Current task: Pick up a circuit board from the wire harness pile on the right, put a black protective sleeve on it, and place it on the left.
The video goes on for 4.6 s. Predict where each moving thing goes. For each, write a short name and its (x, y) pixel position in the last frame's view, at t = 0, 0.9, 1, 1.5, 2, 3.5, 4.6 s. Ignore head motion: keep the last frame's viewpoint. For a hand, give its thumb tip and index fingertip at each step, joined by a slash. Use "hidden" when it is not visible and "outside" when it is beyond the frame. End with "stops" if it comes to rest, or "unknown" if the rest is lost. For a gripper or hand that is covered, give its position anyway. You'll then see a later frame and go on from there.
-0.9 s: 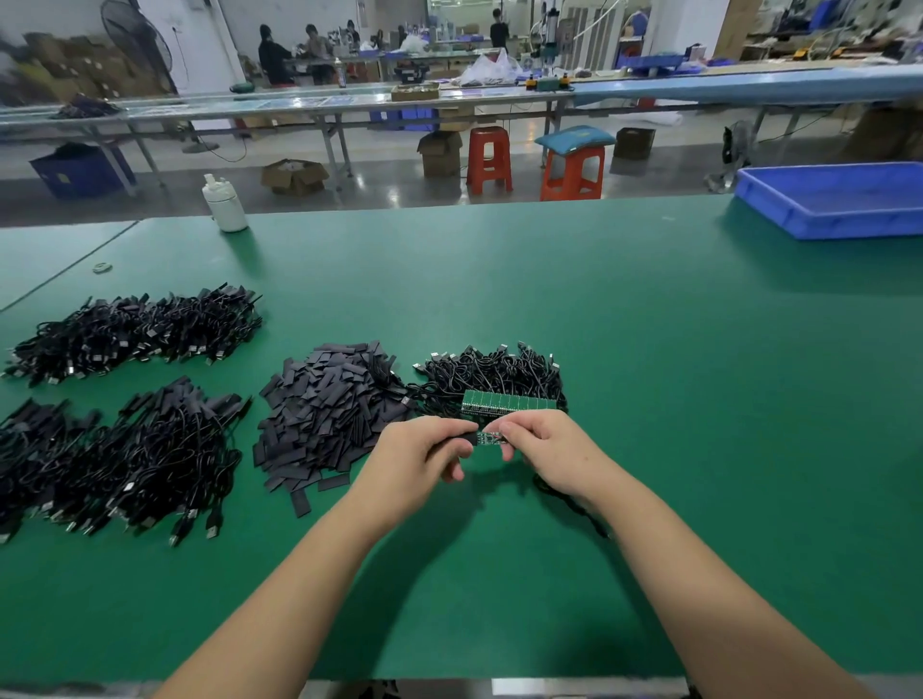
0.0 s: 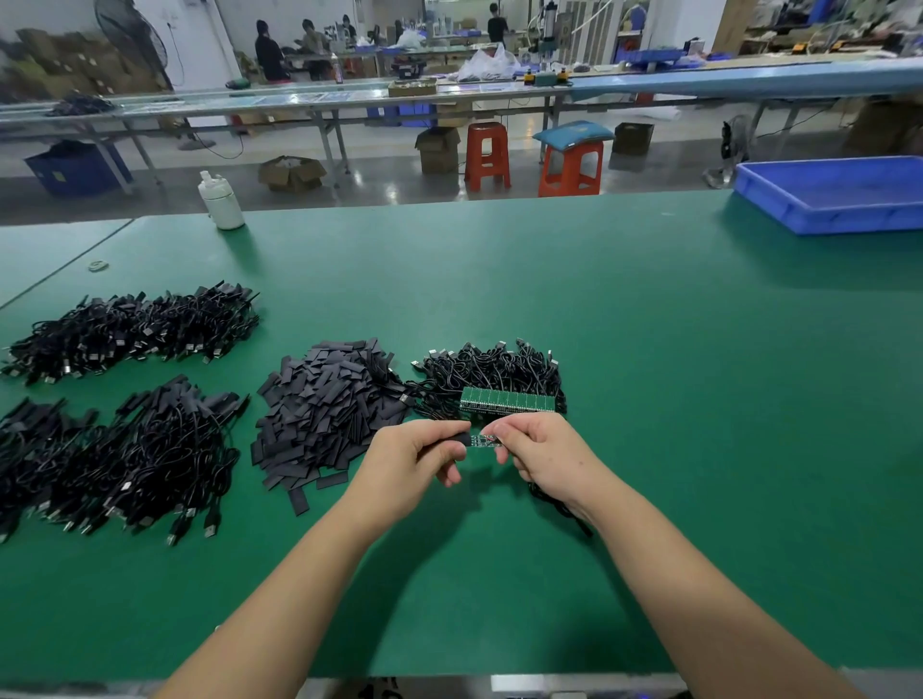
small circuit board with black cable: (485, 440) (481, 445) (480, 450) (481, 447) (485, 460) hidden hidden
black protective sleeve: (460, 440) (467, 447) (467, 452) (472, 446) (477, 457) (481, 465) (183, 404)
left hand: (456, 444)/(469, 424) (468, 448)/(472, 438) (471, 452)/(479, 439) (472, 452)/(480, 433) (477, 461)/(482, 451) (451, 510)/(471, 475) (214, 418)/(163, 404)
right hand: (492, 425)/(478, 440) (487, 433)/(474, 449) (486, 436)/(471, 446) (487, 441)/(472, 448) (496, 451)/(480, 467) (492, 462)/(476, 474) (554, 507)/(559, 482)

